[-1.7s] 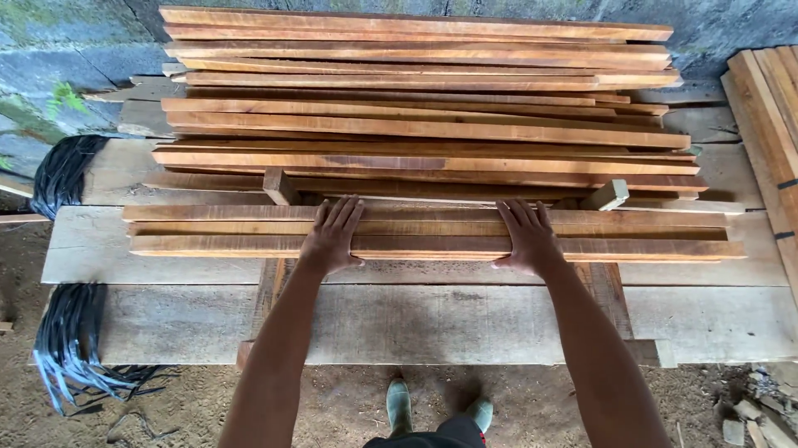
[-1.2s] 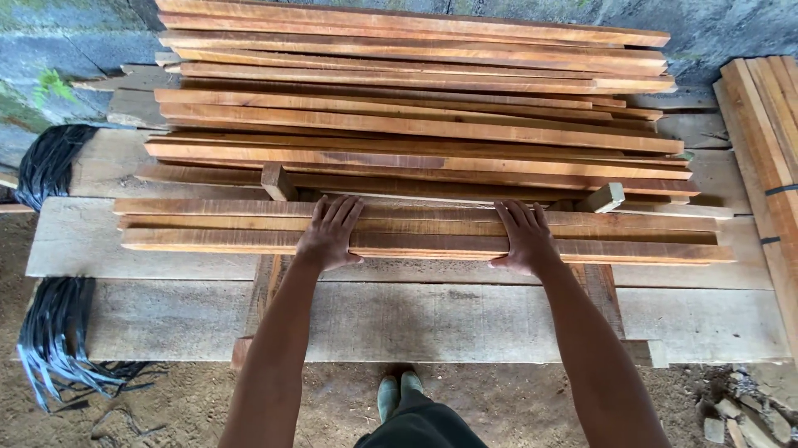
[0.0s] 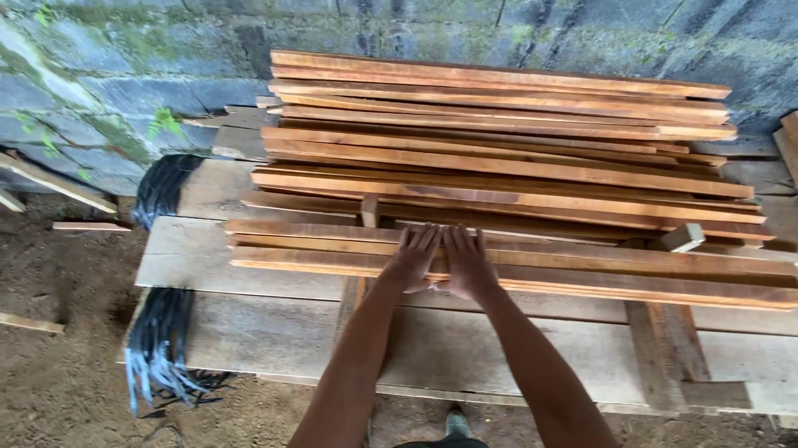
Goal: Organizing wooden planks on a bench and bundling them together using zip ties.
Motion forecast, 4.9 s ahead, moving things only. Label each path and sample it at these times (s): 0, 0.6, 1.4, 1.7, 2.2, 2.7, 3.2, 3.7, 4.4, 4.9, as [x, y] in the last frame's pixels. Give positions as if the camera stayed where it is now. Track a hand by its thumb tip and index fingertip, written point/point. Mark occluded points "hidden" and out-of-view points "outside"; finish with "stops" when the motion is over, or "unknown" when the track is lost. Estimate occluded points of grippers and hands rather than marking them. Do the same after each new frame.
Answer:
long reddish wooden plank: [505, 275] [505, 275] [505, 275] [505, 275] [505, 275] [505, 275] [505, 275] [505, 275] [484, 274] [484, 273]
left hand: [429, 284]/[441, 231] [318, 282]/[323, 226] [336, 279]/[328, 224] [322, 281]/[328, 220] [314, 276]/[305, 224] [316, 278]/[298, 220] [316, 278]/[294, 225] [317, 281]/[297, 229] [263, 278]/[244, 248] [256, 267]/[248, 249]
right hand: [437, 289]/[443, 232] [441, 297]/[446, 234] [414, 282]/[422, 226] [417, 286]/[427, 228] [413, 284]/[424, 229] [411, 284]/[426, 230] [411, 286]/[425, 230] [409, 289]/[422, 242] [416, 276]/[420, 258] [418, 277]/[421, 259]

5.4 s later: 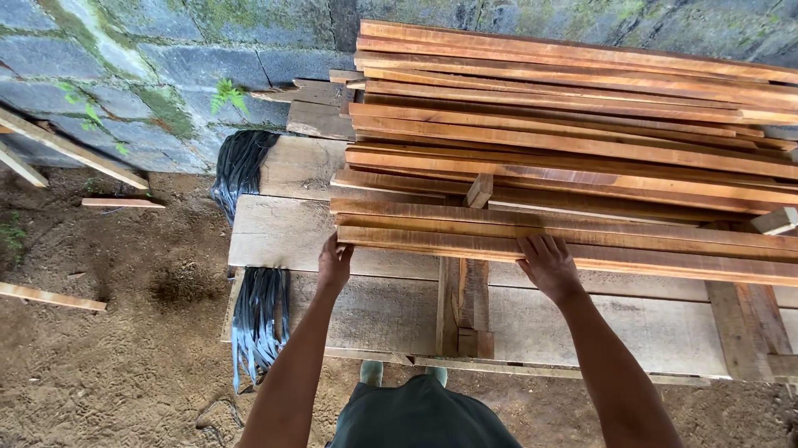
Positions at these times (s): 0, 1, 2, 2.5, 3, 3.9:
left hand: [354, 247]/[339, 231] [354, 246]/[341, 234] [347, 248]/[335, 222] [345, 238]/[343, 226] stops

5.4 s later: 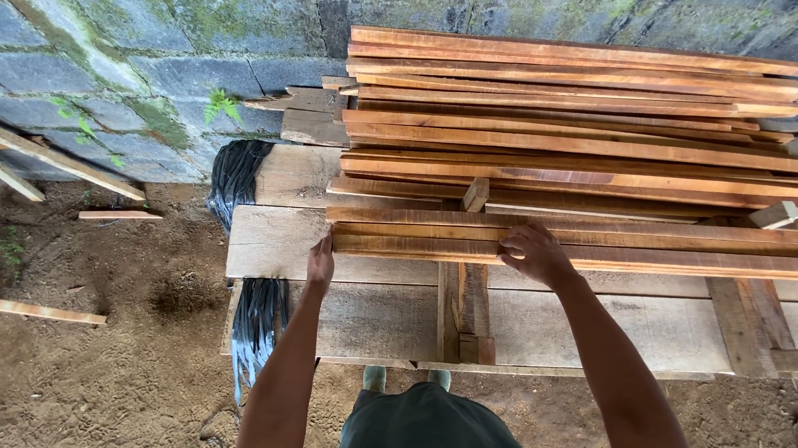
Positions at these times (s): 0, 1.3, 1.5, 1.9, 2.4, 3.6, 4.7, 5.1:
left hand: [329, 231]/[338, 227] [338, 229]/[331, 222] [339, 222]/[332, 216] [337, 216]/[331, 212] [320, 221]/[332, 226] [308, 223]/[329, 220] [327, 223]/[339, 230] [326, 223]/[335, 228]
right hand: [501, 257]/[504, 246] [502, 246]/[498, 227] [499, 245]/[495, 220] [492, 241]/[496, 221] [512, 244]/[514, 224] [494, 240]/[496, 220] [486, 239]/[484, 231] [485, 240]/[485, 234]

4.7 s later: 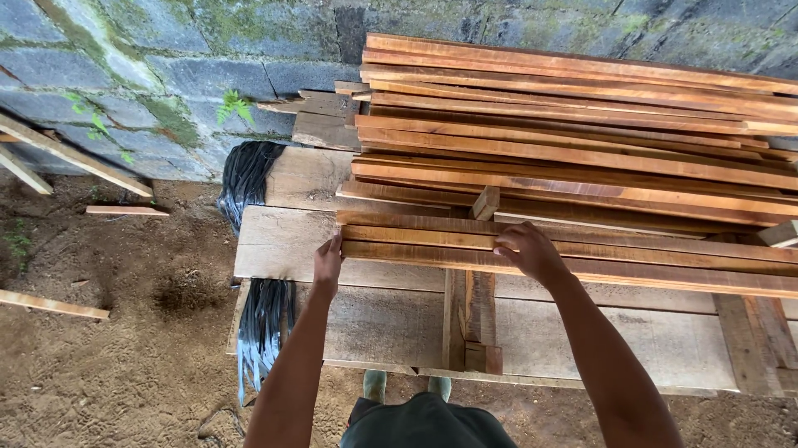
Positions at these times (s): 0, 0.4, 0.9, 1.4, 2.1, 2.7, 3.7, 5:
left hand: [340, 229]/[352, 236] [340, 229]/[348, 234] [337, 240]/[341, 225] [319, 229]/[320, 221] [330, 222]/[343, 216] [349, 223]/[345, 206] [418, 266]/[425, 219] [484, 268]/[501, 222]
right hand: [499, 251]/[497, 243] [497, 252]/[497, 246] [499, 250]/[497, 246] [505, 246]/[501, 234] [513, 242]/[521, 227] [516, 243]/[524, 219] [506, 268]/[522, 225] [505, 272]/[525, 215]

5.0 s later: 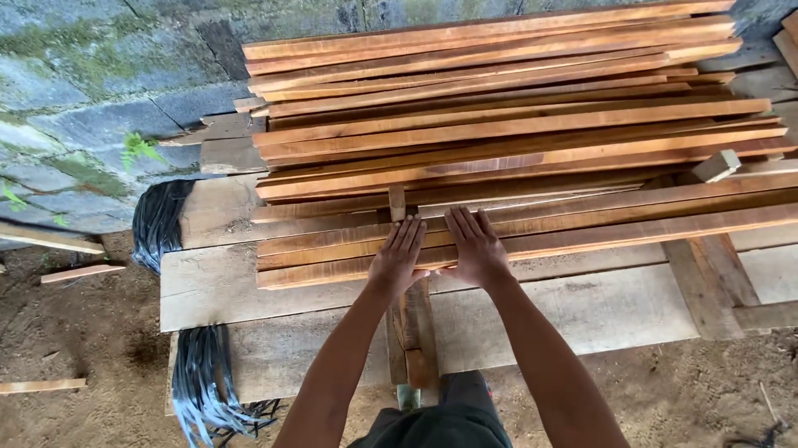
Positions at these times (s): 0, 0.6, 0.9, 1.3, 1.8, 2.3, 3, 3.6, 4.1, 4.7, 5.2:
long reddish wooden plank: [530, 245] [530, 245] [530, 245] [530, 245] [530, 245] [530, 245] [540, 245] [539, 253] [543, 276] [548, 303] [534, 304]
left hand: [423, 272]/[424, 223] [438, 279]/[440, 222] [436, 278]/[439, 219] [429, 279]/[434, 223] [450, 272]/[456, 215] [466, 275]/[476, 226] [445, 251]/[462, 230] [457, 254]/[470, 239] [460, 282]/[472, 264] [465, 310]/[472, 296] [440, 319]/[452, 303]
right hand: [443, 272]/[446, 212] [453, 275]/[446, 218] [507, 272]/[497, 218] [626, 259]/[638, 197] [623, 254]/[636, 194] [631, 257]/[638, 204] [640, 247]/[636, 214] [641, 253]/[636, 222] [648, 273]/[648, 251] [655, 304]/[657, 283] [649, 306]/[650, 282]

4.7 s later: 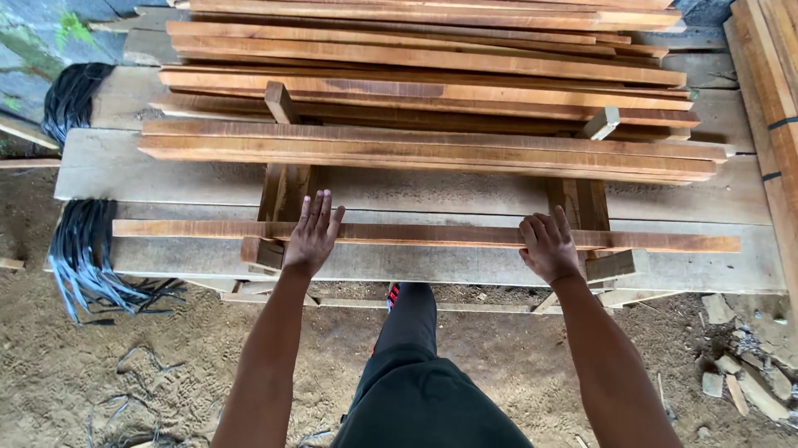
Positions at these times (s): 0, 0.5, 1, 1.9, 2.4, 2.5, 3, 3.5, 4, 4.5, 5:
long golden wooden plank: [426, 154] [426, 154] [426, 154] [426, 154] [426, 154] [426, 154] [426, 154] [428, 153] [423, 166] stops
left hand: [331, 219]/[340, 206] [326, 235]/[334, 219] [333, 255]/[336, 243] [365, 257]/[363, 239] [335, 235]/[323, 243] [332, 230]/[321, 243] [366, 214]/[350, 206] [340, 146]/[331, 164] [340, 158]/[331, 172] [322, 156]/[288, 151] [355, 155]/[341, 169]
right hand: [527, 250]/[524, 225] [524, 253]/[524, 227] [527, 263]/[531, 248] [522, 263]/[530, 251] [539, 233]/[555, 258] [538, 239]/[554, 254] [525, 210]/[526, 221] [554, 149]/[547, 165] [552, 160]/[545, 172] [559, 149]/[568, 144] [514, 153]/[528, 176]

